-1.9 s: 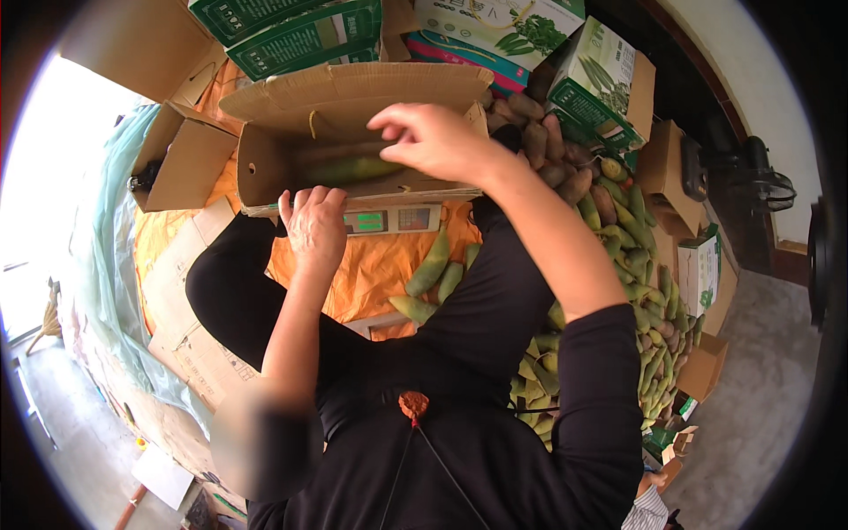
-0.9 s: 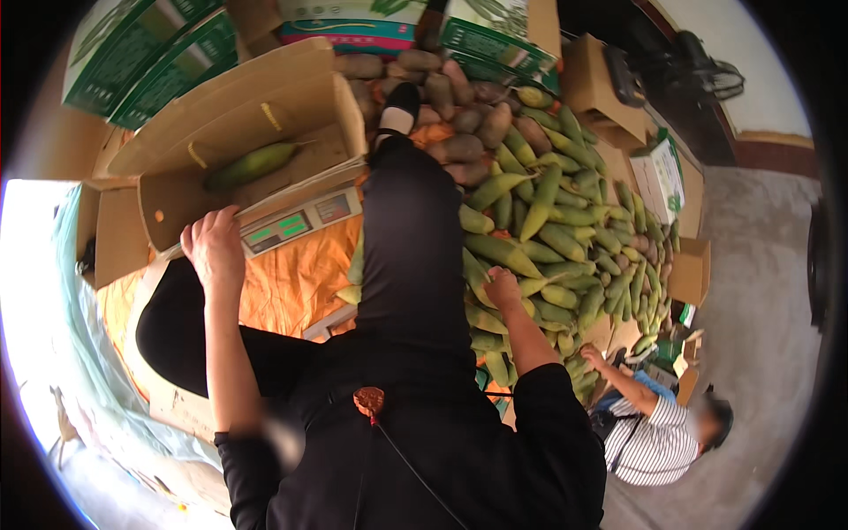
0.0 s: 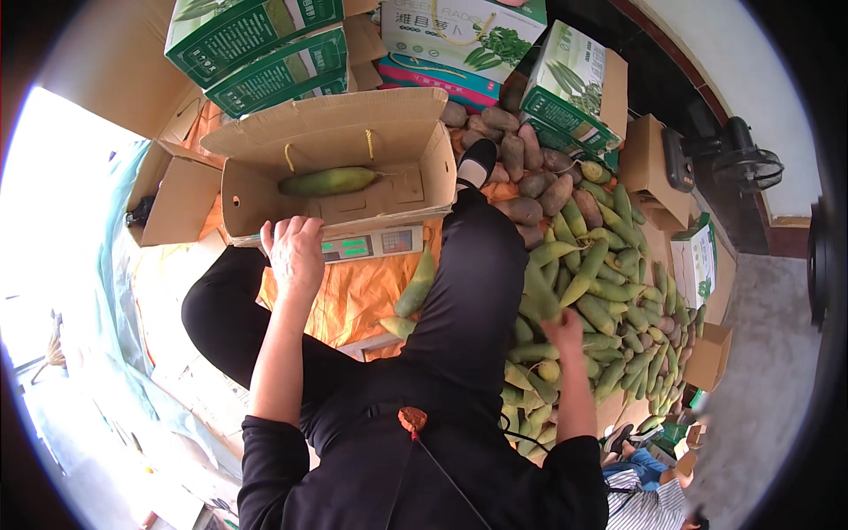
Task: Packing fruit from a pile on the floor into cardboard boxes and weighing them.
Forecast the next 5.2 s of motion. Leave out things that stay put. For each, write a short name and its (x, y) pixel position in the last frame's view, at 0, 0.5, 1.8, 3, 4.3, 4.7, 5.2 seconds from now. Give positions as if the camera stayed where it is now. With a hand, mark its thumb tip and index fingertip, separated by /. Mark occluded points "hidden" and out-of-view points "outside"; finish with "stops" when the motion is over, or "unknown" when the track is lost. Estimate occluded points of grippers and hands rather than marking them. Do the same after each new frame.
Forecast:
slender green radish: (541, 293) (327, 162) (353, 199) stops
long green radish: hidden hidden (493, 363) (541, 181) (363, 210) stops
left hand: (314, 234)/(318, 224) (313, 235)/(315, 224) (305, 236)/(308, 225) (312, 234)/(313, 228) (315, 231)/(316, 222) (300, 235)/(301, 227) (305, 235)/(307, 227)
right hand: (544, 323)/(556, 312) (375, 193)/(383, 163) (502, 371)/(509, 355) (562, 233)/(579, 196) (542, 270)/(546, 264) (539, 354)/(543, 344) (525, 364)/(530, 361)

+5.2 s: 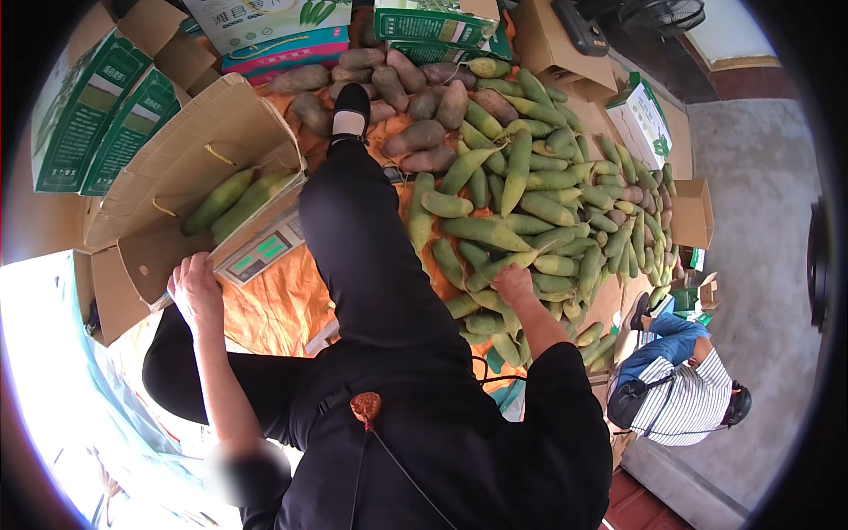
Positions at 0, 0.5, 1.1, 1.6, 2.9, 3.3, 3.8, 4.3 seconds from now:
yellow-tipped green radish: (511, 299) (522, 251) (304, 100) hidden (260, 163) stops
yellow-green radish with thin root: hidden hidden hidden hidden hidden (497, 281) (494, 208) (308, 105)
right hand: (493, 288)/(498, 283) (534, 227)/(529, 231) (261, 24)/(248, 50) (222, 166)/(230, 159) (463, 293)/(465, 286) (480, 280)/(482, 280) (522, 195)/(508, 197) (246, 54)/(235, 62)

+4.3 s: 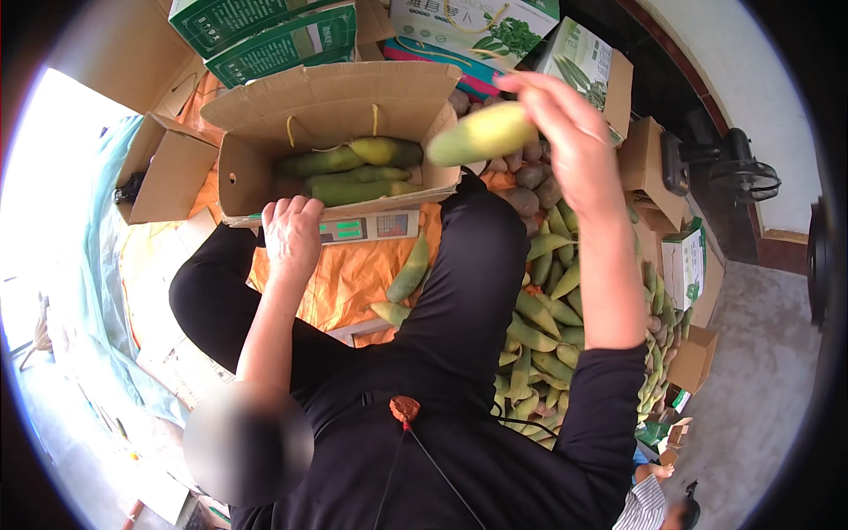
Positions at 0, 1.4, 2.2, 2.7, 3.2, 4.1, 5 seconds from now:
yellow-green radish with thin root: (481, 135) (385, 173) stops
thick green radish: hidden (511, 347) (543, 301) (539, 131) (319, 162) stops
tapered green radish: hidden hidden hidden hidden hidden (524, 306) (542, 277)
right hand: (533, 91)/(507, 82) (505, 332)/(511, 315) (554, 298)/(568, 287) (594, 153)/(617, 117) (376, 140)/(381, 119) (512, 295)/(521, 287) (509, 273)/(513, 257)

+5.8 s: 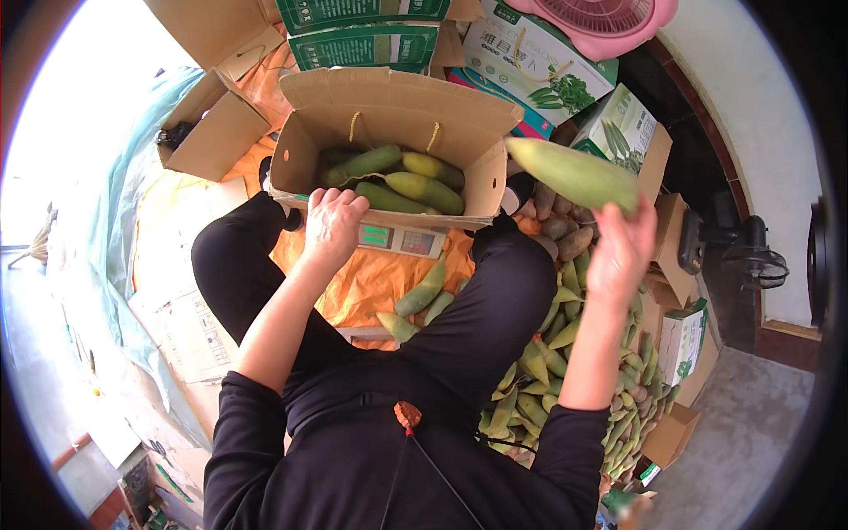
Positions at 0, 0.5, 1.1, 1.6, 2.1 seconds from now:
tapered green radish: (576, 176) (357, 191) stops
right hand: (610, 206)/(629, 180) (407, 175)/(422, 157) (556, 292)/(554, 287) (494, 349)/(496, 344) (478, 356)/(476, 354)

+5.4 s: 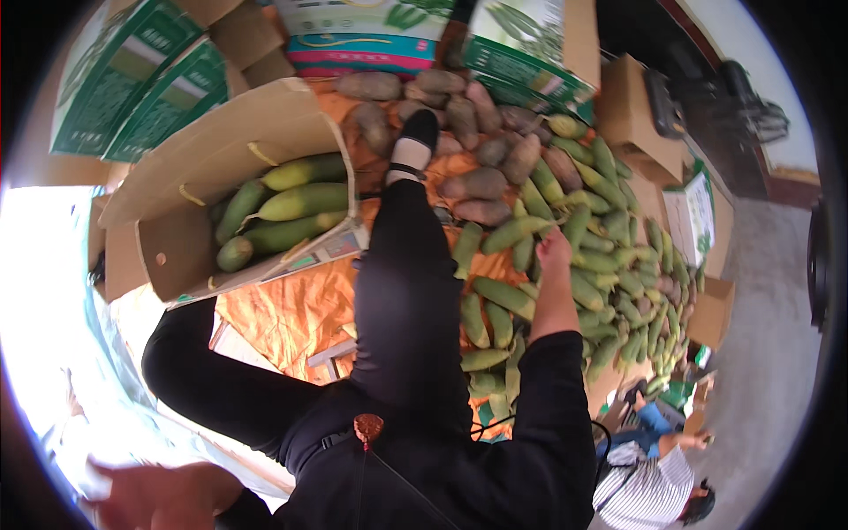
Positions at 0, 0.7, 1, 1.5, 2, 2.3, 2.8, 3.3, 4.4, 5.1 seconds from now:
open cardboard box with yellow handles: (246, 196) (246, 196) (246, 196) (246, 196) (246, 196) (246, 196) (246, 196) (246, 196) (244, 194) (225, 193)
curved green radish with long root: (515, 232) (504, 234) (516, 228) (214, 236) (219, 209) (240, 208) (229, 220) stops
left hand: (133, 494)/(125, 475) (269, 345)/(273, 330) (269, 351)/(273, 338) (265, 367)/(266, 356) (255, 371)/(253, 359) (263, 366)/(263, 356) (208, 366)/(204, 360) (116, 353)/(105, 328) (162, 246)/(171, 239) (150, 241)/(157, 251)
right hand: (552, 229)/(549, 234) (535, 230)/(534, 234) (547, 218)/(545, 224) (298, 137)/(297, 137) (234, 179)/(241, 183) (278, 181)/(289, 178) (263, 188)/(278, 182) (381, 127)/(378, 125) (367, 143)/(368, 145) (348, 131)/(345, 128)

